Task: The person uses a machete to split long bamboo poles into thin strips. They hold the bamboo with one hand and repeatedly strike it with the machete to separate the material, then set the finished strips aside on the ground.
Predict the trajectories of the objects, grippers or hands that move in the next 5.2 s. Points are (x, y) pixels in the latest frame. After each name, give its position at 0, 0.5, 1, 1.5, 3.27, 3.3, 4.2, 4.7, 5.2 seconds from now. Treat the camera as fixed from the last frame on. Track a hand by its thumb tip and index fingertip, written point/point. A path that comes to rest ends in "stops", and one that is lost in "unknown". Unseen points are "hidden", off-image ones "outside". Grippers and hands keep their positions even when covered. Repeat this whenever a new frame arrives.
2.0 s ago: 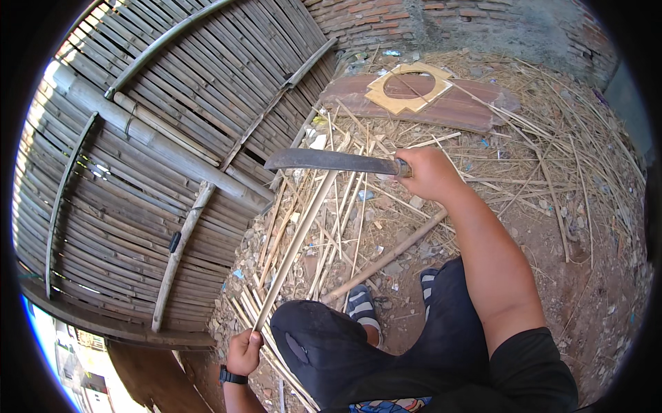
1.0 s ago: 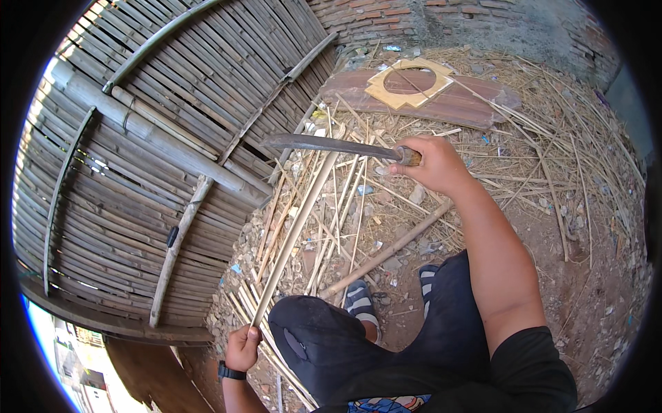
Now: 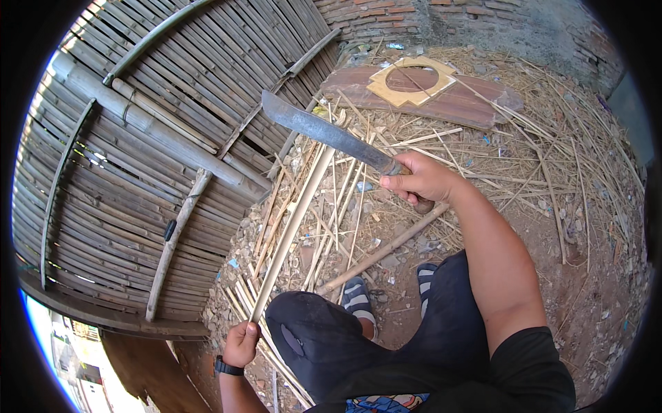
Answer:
machete: (346, 142) (341, 146) (335, 164) (326, 184) (331, 190) (332, 180) (347, 157) (329, 189) (336, 177)
long split bamboo strip: (295, 222) (296, 222) (303, 224) (304, 225) (309, 225) (309, 225) (307, 226) stops
right hand: (380, 182)/(392, 185) (381, 183)/(388, 169) (389, 176)/(396, 160) (382, 181)/(391, 167) (384, 184)/(390, 171) (387, 181)/(392, 168) (394, 175)/(396, 160) (388, 184)/(388, 169) (385, 182)/(392, 167)

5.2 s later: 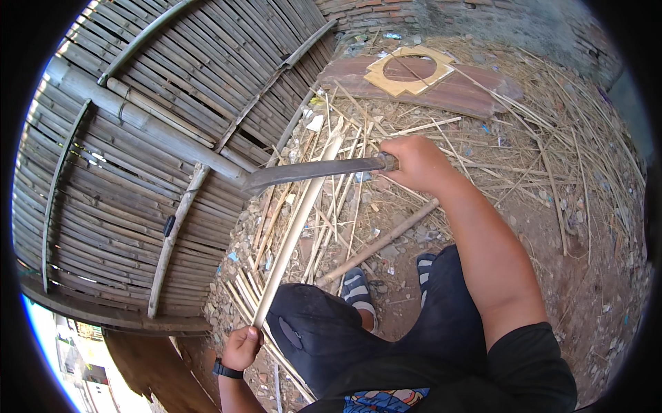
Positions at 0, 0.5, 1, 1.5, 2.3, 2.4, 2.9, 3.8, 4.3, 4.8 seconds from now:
machete: (331, 167) (344, 130) (340, 145) (331, 149) (327, 151) (317, 180) (320, 179) (342, 142) (333, 160) (322, 179)
right hand: (381, 171)/(388, 156) (383, 172)/(392, 157) (381, 186)/(391, 177) (380, 174)/(392, 160) (388, 164)/(386, 146) (382, 170)/(379, 152) (383, 174)/(382, 156) (395, 161)/(396, 146) (390, 168)/(388, 152) (383, 166)/(384, 151)

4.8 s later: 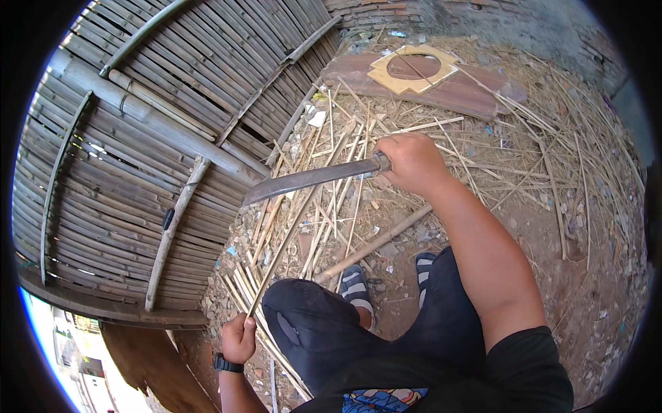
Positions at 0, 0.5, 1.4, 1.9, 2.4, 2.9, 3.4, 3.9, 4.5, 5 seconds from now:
machete: (325, 174) (337, 156) (347, 142) (338, 153) (331, 174) (330, 157) (339, 174) (337, 171) (330, 186) (333, 187)
long split bamboo strip: (296, 221) (305, 219) (306, 214) (288, 158) (344, 148) (334, 152) (345, 163) (348, 159) (347, 161) (342, 165)
left hand: (253, 318)/(250, 331) (252, 327)/(262, 345) (254, 324)/(263, 343) (256, 228)/(260, 248) (309, 213)/(305, 229) (304, 214)/(303, 227) (317, 219)/(305, 233) (307, 212)/(307, 232) (305, 214)/(303, 229) (316, 224)/(305, 234)
right hand: (387, 163)/(389, 148) (396, 156)/(398, 141) (392, 161)/(396, 151) (387, 169)/(392, 155) (375, 181)/(386, 167) (375, 176)/(384, 162) (385, 182)/(392, 169) (383, 180)/(393, 167) (379, 185)/(382, 169) (382, 185)/(388, 169)

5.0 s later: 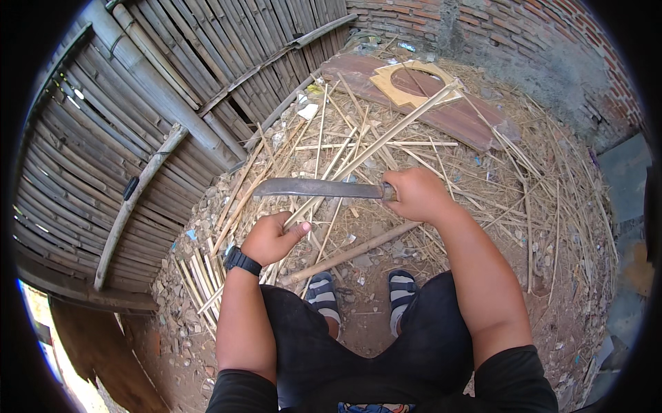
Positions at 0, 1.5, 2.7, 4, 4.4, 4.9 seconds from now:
machete: (333, 189) (333, 186) (397, 117) (343, 161) (335, 187) (350, 166)
long split bamboo strip: (350, 167) (352, 157) (349, 164) (361, 152) (362, 161) (348, 153)
left hand: (309, 227)/(291, 235) (300, 213)/(289, 227) (293, 215)/(286, 235) (298, 212)/(292, 228) (301, 214)/(293, 229) (288, 213)/(284, 231)
right hand: (387, 198)/(396, 183) (392, 192)/(396, 179) (413, 166)/(421, 160) (396, 180)/(404, 171) (392, 193)/(395, 180) (409, 181)/(413, 169)

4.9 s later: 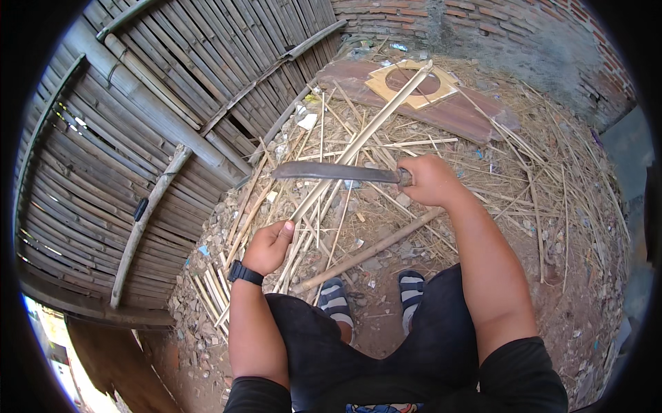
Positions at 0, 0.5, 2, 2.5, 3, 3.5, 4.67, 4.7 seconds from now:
machete: (348, 172) (343, 172) (393, 108) (374, 133) (355, 147) (356, 152) (340, 192) (339, 186)
long split bamboo strip: (344, 160) (345, 148) (342, 164) (330, 147) (335, 147) (338, 155) (352, 169) (350, 170)
left hand: (291, 223)/(289, 240) (288, 222)/(288, 239) (294, 222)/(287, 235) (285, 210)/(272, 217) (288, 212)/(274, 217) (293, 215)/(279, 228) (299, 222)/(287, 236) (296, 221)/(284, 236)
right hand: (406, 181)/(409, 170) (402, 182)/(406, 169) (422, 167)/(425, 156) (419, 175)/(419, 162) (408, 175)/(410, 160) (412, 180)/(412, 168) (394, 196)/(396, 183) (393, 194)/(397, 180)

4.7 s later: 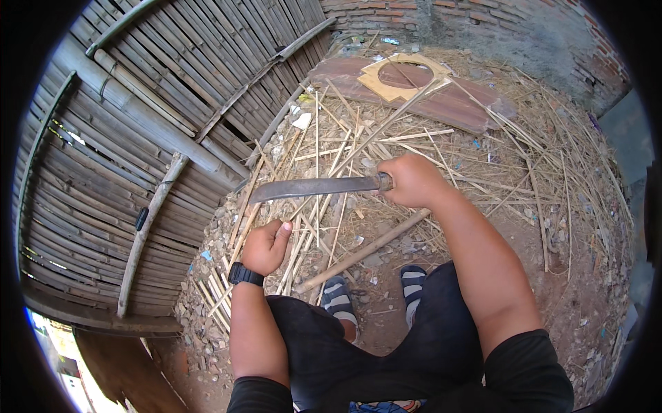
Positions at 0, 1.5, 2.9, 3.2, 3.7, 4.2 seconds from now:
machete: (331, 186) (357, 140) (334, 168) (373, 117) (384, 108) (364, 126)
long split bamboo strip: (340, 168) (350, 162) (352, 164) (345, 159) stops
left hand: (289, 224)/(280, 238) (292, 223)/(287, 240) (294, 228)/(291, 247) (290, 224)/(288, 245) (286, 223)/(289, 251) (289, 223)/(293, 250)
right hand: (386, 190)/(388, 176) (402, 173)/(406, 163) (394, 174)/(397, 163) (404, 159)/(413, 150) (409, 152)/(418, 148) (405, 165)/(409, 155)

